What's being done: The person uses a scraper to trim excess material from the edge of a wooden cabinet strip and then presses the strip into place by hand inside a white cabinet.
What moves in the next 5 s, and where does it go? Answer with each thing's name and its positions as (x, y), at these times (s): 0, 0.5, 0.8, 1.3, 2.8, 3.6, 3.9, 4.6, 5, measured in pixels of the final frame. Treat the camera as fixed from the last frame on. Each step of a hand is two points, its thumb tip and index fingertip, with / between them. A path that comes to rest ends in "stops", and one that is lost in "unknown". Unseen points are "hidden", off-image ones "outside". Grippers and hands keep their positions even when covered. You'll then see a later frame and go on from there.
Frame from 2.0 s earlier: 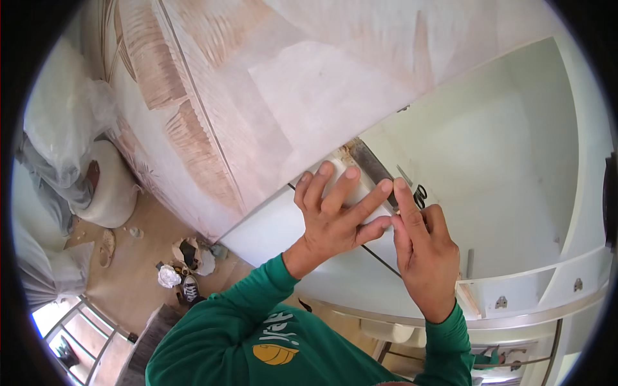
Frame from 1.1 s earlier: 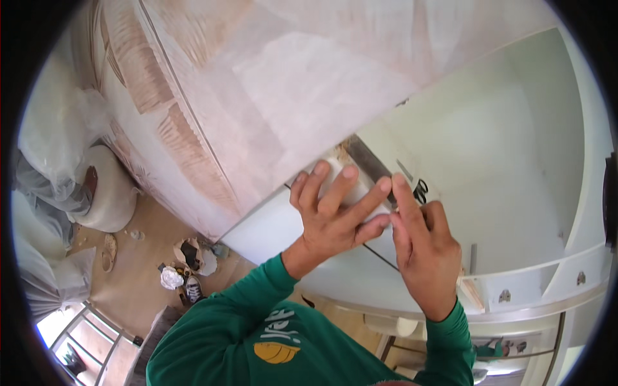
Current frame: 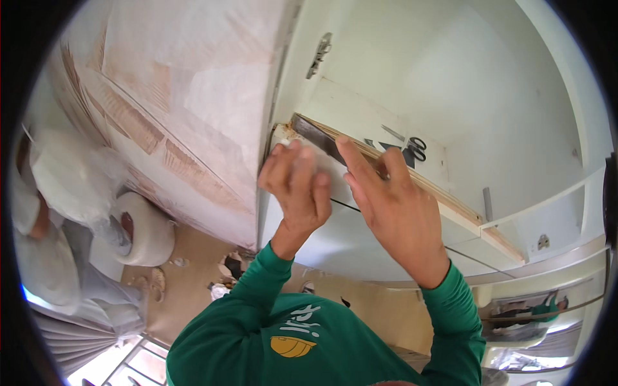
wooden-handled metal chisel: (350, 159) (430, 116) (432, 126) (435, 130) (296, 211) (264, 209) (265, 206) (268, 191) (271, 187)
left hand: (318, 172)/(305, 145) (293, 119)/(270, 118) (268, 118)/(256, 134) (252, 148)/(230, 163) (292, 222)/(317, 212) (292, 224)/(288, 199) (291, 229)/(287, 193) (297, 222)/(295, 176) (287, 224)/(290, 181)
right hand: (352, 184)/(346, 140) (438, 126)/(433, 103) (432, 139)/(437, 110) (433, 150)/(436, 116) (272, 265)/(311, 212) (223, 286)/(243, 236) (220, 282)/(241, 229) (121, 317)/(86, 272) (126, 257)/(113, 183)

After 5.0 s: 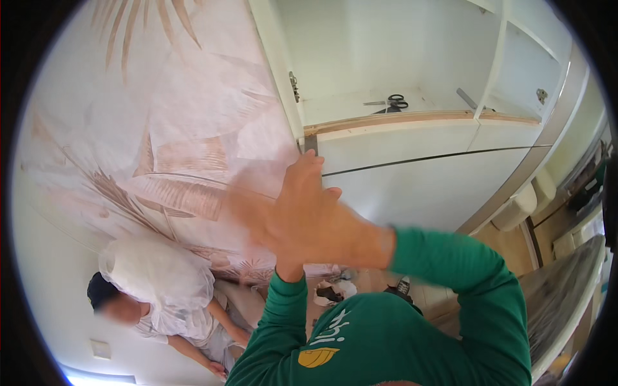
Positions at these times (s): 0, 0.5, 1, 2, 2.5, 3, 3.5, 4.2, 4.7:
wooden-handled metal chisel: (311, 174) (317, 176) (399, 189) (295, 182) (294, 181) (291, 185) (288, 182) (290, 184) (288, 178)
left hand: (334, 189)/(319, 163) (320, 205)/(326, 183) (400, 217)/(413, 219) (299, 216)/(284, 192) (295, 208)/(277, 184) (293, 211)/(276, 192) (288, 210)/(274, 186) (293, 206)/(275, 186) (294, 201)/(275, 186)
right hand: (240, 266)/(216, 211) (260, 252)/(256, 207) (415, 192)/(391, 175) (288, 169)/(284, 189) (289, 166)/(285, 188) (288, 168)/(285, 193) (286, 164)/(285, 191) (287, 166)/(284, 190) (287, 162)/(282, 185)

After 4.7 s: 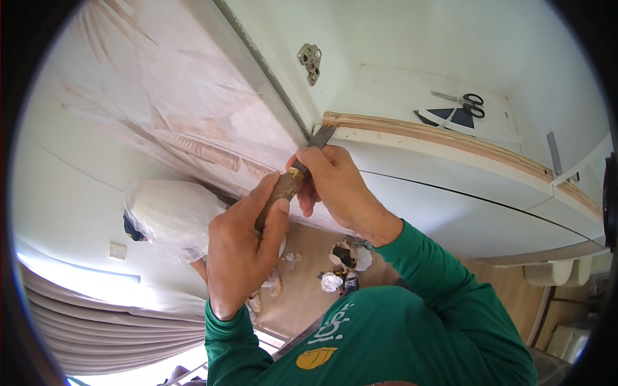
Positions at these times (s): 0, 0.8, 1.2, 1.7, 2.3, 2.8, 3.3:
wooden-handled metal chisel: (294, 172) (296, 252) (331, 264) (359, 275) (361, 281) (444, 251) (591, 251)
left hand: (283, 206)/(274, 179) (289, 286)/(284, 249) (318, 291)/(315, 259) (339, 297)/(344, 267) (338, 300)/(349, 271) (409, 280)/(410, 243) (363, 151)/(315, 127)
right hand: (301, 150)/(290, 173) (355, 152)/(354, 144) (352, 122)/(339, 121) (377, 148)/(358, 118) (400, 161)/(394, 133) (426, 264)/(418, 235) (588, 247)/(583, 235)

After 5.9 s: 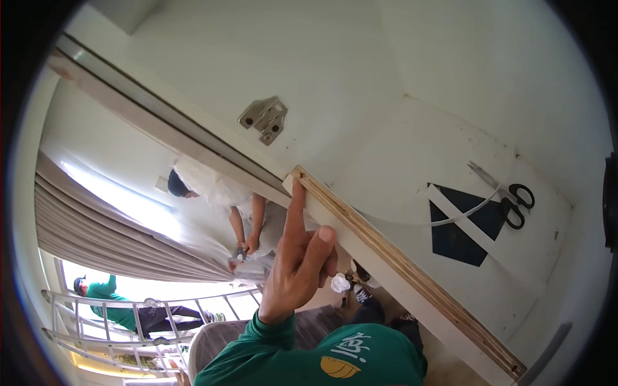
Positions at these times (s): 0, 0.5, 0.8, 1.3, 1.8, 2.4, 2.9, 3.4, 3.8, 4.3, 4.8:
wooden-handled metal chisel: hidden hidden outside (354, 288) (379, 271) (399, 290) (391, 273) (389, 245) (397, 243) stops
left hand: (319, 221)/(291, 183) (385, 298)/(372, 233) (352, 331)/(360, 311) (317, 254)/(364, 263) (375, 279)/(350, 257) (354, 333)/(409, 275) (397, 314)/(380, 285) (403, 265)/(360, 217) (421, 275)/(379, 228) (418, 269)/(375, 223) (414, 266)/(377, 220)

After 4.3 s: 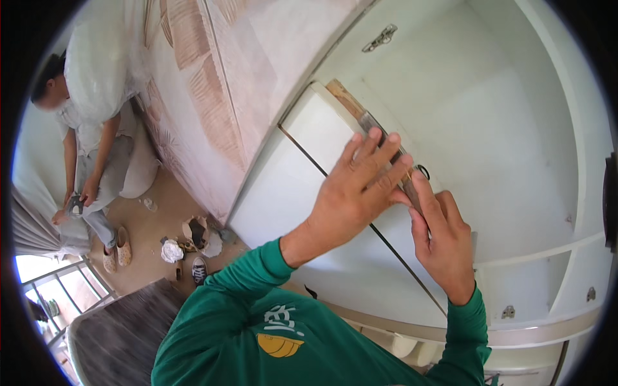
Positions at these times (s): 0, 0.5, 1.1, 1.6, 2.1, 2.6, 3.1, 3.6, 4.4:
wooden-handled metal chisel: (405, 176) (401, 173) (394, 161) (391, 157) (401, 172) (399, 169) (395, 160) (391, 156) (394, 161)
left hand: (399, 195)/(408, 153) (397, 193)/(405, 151) (392, 189)/(400, 149) (389, 184)/(396, 141) (394, 193)/(403, 152) (393, 186)/(401, 143) (389, 186)/(398, 142) (386, 176)/(393, 134) (388, 183)/(395, 141)
right hand: (412, 207)/(413, 165) (408, 204)/(410, 163) (405, 204)/(408, 163) (405, 197)/(403, 155) (406, 206)/(409, 165) (407, 201)/(408, 158) (404, 201)/(407, 159) (402, 189)/(402, 148) (401, 194)/(405, 155)

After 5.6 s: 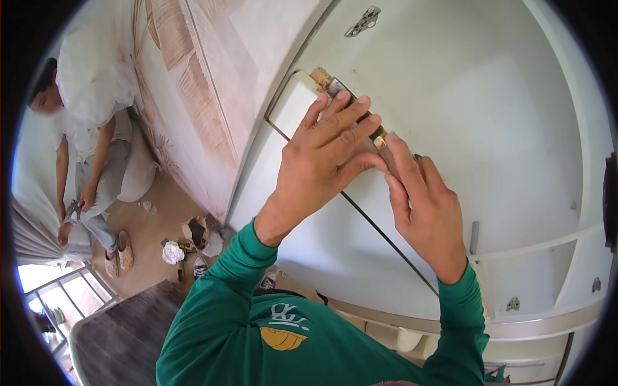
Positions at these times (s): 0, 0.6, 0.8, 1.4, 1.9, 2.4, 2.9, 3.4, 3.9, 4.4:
wooden-handled metal chisel: (380, 141) (380, 139) (381, 141) (387, 147) (388, 145) (382, 140) (377, 136) (367, 126) (369, 127) (365, 122)
left hand: (376, 167)/(380, 120) (373, 160)/(374, 112) (374, 159)/(377, 111) (378, 165)/(379, 117) (382, 169)/(383, 119) (369, 150)/(370, 105) (370, 156)/(372, 109) (364, 147)/(362, 106) (360, 141)/(359, 103) (352, 134)/(351, 101)
right hand: (391, 181)/(393, 138) (390, 176)/(388, 130) (391, 178)/(390, 134) (397, 179)/(392, 133) (399, 184)/(394, 139) (389, 173)/(385, 128) (388, 176)/(383, 130) (379, 167)/(377, 126) (384, 165)/(380, 123) (384, 166)/(379, 126)

